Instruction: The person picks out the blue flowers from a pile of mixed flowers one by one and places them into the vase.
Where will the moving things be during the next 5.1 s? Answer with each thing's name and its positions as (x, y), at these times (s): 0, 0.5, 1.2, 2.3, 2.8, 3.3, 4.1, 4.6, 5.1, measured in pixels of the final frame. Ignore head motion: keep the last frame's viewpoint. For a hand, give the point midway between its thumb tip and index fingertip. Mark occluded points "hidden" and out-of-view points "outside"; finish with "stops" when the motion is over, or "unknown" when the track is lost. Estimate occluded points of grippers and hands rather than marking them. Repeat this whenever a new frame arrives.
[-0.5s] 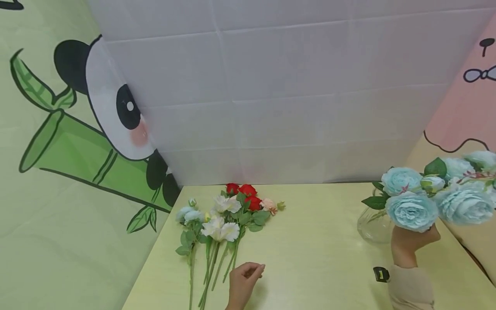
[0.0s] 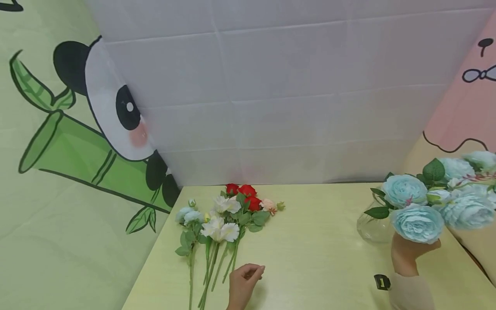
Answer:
light blue peony stem: (412, 207) (400, 205) stops
light blue peony stem: (190, 229) (190, 229) (190, 229) (190, 229) (190, 229) (190, 229) (191, 230) (191, 222) (190, 211)
left hand: (257, 266) (252, 268) (233, 270) (202, 263) (181, 270) (187, 271) (192, 271) (191, 265) (191, 258)
right hand: (428, 217) (396, 222) (363, 254) (337, 262) (345, 264) (367, 274) (372, 282) unknown

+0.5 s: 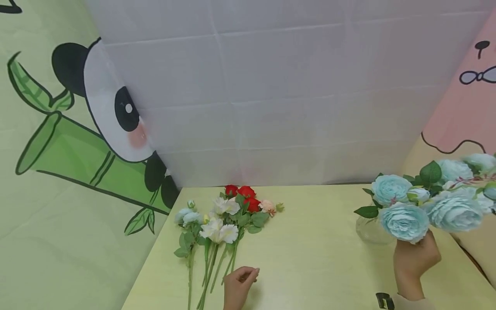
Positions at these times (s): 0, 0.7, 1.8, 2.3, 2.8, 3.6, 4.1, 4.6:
light blue peony stem: (188, 231) (188, 231) (188, 231) (188, 231) (188, 231) (190, 231) (190, 223) (189, 212)
left hand: (252, 269) (232, 271) (201, 264) (180, 271) (186, 273) (191, 273) (190, 267) (190, 260)
right hand: (395, 222) (362, 255) (336, 263) (344, 265) (365, 275) (370, 283) unknown

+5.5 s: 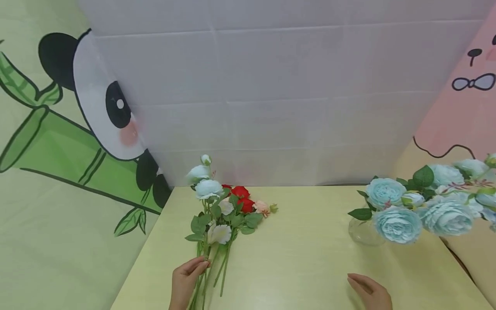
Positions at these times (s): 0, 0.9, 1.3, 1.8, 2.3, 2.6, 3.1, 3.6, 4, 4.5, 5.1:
light blue peony stem: (206, 204) (237, 201) (245, 200) (254, 201) (264, 200) (267, 199) (276, 200) (284, 205) (284, 207) (285, 207) (291, 211)
left hand: (201, 257) (227, 256) (234, 254) (238, 255) (246, 254) (249, 253) (258, 254) (263, 259) stops
right hand: (340, 275) (323, 274) (318, 271) (312, 266) (299, 264) (301, 261) (297, 249) (306, 234) (301, 234) (287, 232) (294, 229)

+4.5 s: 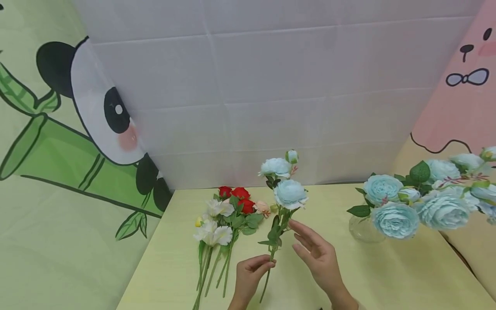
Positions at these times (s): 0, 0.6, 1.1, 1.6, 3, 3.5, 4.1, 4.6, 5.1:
light blue peony stem: (284, 207) (290, 210) (298, 212) (305, 215) (313, 218) (313, 219) (311, 225) (309, 236) (305, 240)
left hand: (267, 259) (267, 260) (270, 262) (270, 264) (263, 264) (267, 270) stops
right hand: (287, 231) (294, 228) (296, 228) (297, 226) (305, 229) (309, 230) (313, 234) (317, 235) (313, 230)

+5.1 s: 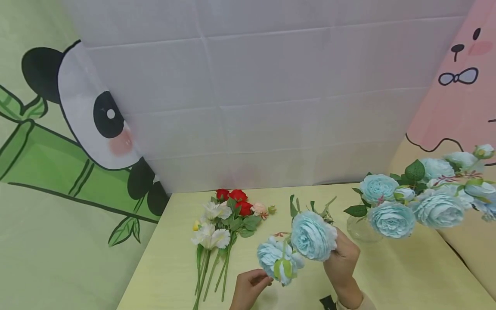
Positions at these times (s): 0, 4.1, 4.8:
light blue peony stem: (302, 241) hidden (379, 181)

